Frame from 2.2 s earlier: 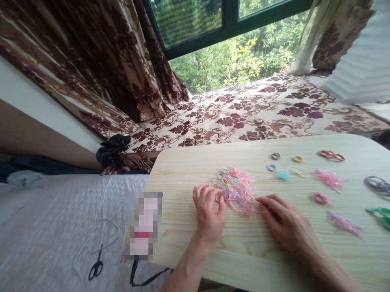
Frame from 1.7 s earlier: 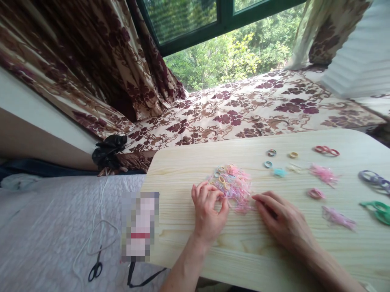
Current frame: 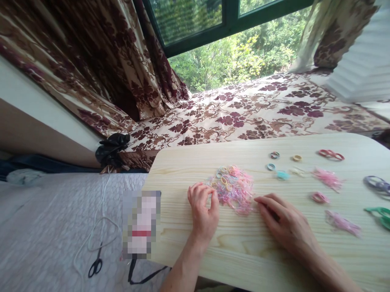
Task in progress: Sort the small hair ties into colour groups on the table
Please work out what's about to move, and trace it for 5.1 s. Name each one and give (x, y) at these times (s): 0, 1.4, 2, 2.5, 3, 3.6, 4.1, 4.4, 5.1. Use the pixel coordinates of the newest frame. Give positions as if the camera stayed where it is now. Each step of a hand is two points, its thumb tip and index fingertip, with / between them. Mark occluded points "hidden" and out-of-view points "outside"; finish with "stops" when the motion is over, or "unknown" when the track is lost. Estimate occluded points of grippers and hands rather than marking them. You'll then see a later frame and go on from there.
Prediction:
pink fabric hair tie: hidden hidden (227, 199) (230, 199) (232, 201) (243, 201) (278, 210) (333, 205) (328, 198)
left hand: (212, 192)/(217, 194) (221, 198)/(225, 200) (224, 200)/(227, 201) (226, 200)/(229, 197) (227, 201)/(231, 196) (221, 197)/(225, 195) (216, 196)/(222, 194) stops
right hand: (260, 203)/(254, 202) (261, 203)/(254, 201) (260, 203)/(253, 201) (241, 204)/(233, 200) (235, 203)/(233, 206) (242, 200)/(243, 207) (285, 215)/(279, 215) (343, 212)/(335, 209) (333, 201)/(330, 202)

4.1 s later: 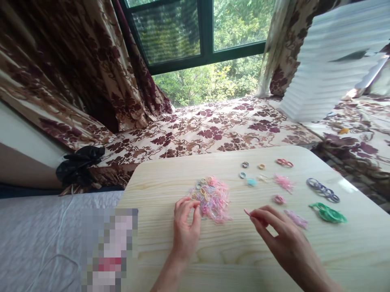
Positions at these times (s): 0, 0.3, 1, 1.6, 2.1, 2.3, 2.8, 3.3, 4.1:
pink fabric hair tie: (247, 213) (286, 203) (284, 198) stops
left hand: (196, 206)/(200, 204) (196, 206)/(200, 204) (196, 206)/(200, 204) (195, 205)/(200, 204) (200, 208)/(205, 207) (211, 217)/(216, 215) (218, 223)/(223, 210) (210, 214)/(214, 209) (220, 219)/(225, 215)
right hand: (252, 216)/(249, 217) (292, 208)/(288, 206) (287, 200)/(286, 201) (237, 214)/(231, 215) (232, 211)/(226, 211) (235, 214)/(230, 213) (234, 215)/(234, 218) (236, 215)/(236, 218) (234, 218)/(233, 223)

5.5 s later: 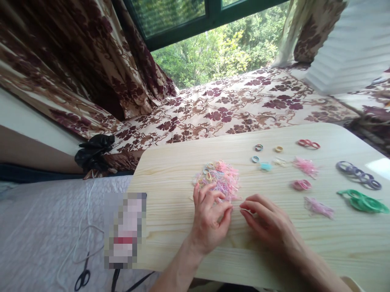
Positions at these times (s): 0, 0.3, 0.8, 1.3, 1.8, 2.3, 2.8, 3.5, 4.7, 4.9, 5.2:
thin pale pink elastic: (236, 206) (236, 207) (235, 207) (238, 204) (256, 206) (296, 214) (336, 188) (325, 170) hidden hidden hidden
left hand: (227, 206)/(233, 207) (229, 207)/(234, 209) (227, 206)/(233, 207) (228, 205)/(232, 207) (214, 199)/(221, 197) (214, 198)/(219, 197) (214, 198)/(219, 197) (213, 197)/(219, 197) (211, 195)/(217, 192) (213, 196)/(219, 193) (214, 199)/(222, 194)
right hand: (245, 208)/(241, 209) (245, 206)/(240, 211) (243, 212)/(240, 208) (248, 204)/(245, 207) (266, 208)/(262, 210) (303, 218)/(300, 222) (348, 189)/(340, 194) (335, 171)/(327, 170) (240, 204)/(234, 203) (243, 202)/(238, 200) (243, 201)/(238, 201)

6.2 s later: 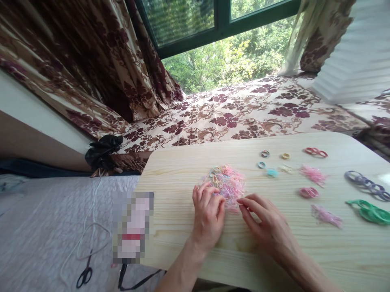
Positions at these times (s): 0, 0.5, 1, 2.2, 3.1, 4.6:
thin pink-purple elastic: (234, 202) (232, 202) (233, 204) (240, 201) (341, 218) hidden
left hand: (219, 200)/(226, 201) (222, 204)/(230, 204) (227, 206)/(233, 208) (215, 199)/(222, 198) stops
right hand: (243, 205)/(237, 202) (238, 207)/(234, 201) (238, 207)/(232, 200) (245, 201)/(240, 206) (352, 225)/(341, 220) (236, 202)/(230, 201)

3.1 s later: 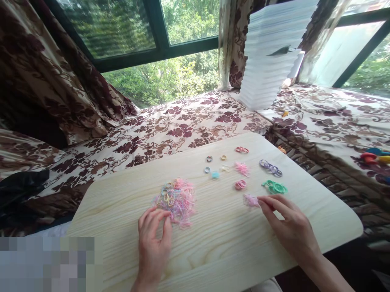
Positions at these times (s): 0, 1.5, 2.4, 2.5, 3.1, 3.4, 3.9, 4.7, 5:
left hand: (166, 218)/(170, 215) (164, 217)/(170, 213) (177, 222)/(180, 214) (176, 222)/(179, 213) (174, 221)/(178, 214) stops
right hand: (261, 203)/(256, 201) (183, 215)/(180, 215) (197, 211)/(196, 209) (195, 213)/(195, 213) (193, 207)/(193, 204) (191, 207)/(191, 204) (193, 207)/(192, 207) (194, 205)/(192, 208) (195, 203)/(195, 208)

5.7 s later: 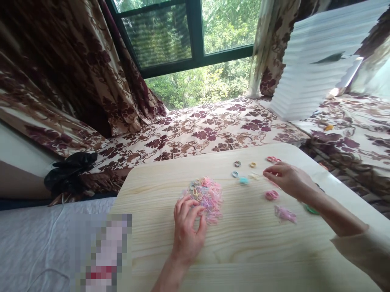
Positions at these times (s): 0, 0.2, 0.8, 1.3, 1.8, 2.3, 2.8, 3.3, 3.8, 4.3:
thin pale yellow elastic: (261, 174) (256, 174) (254, 176) hidden hidden hidden hidden hidden hidden hidden
thin lilac elastic: hidden hidden hidden hidden hidden hidden hidden (216, 204) (218, 207) (276, 210)
right hand: (264, 171)/(264, 175) (258, 168)/(257, 172) (263, 177)/(261, 180) (224, 206)/(221, 209) (214, 206)/(212, 208) (209, 205)/(212, 208) (213, 203)/(213, 206) (219, 202)/(217, 206) (221, 204)/(221, 212) (278, 210)/(278, 215)

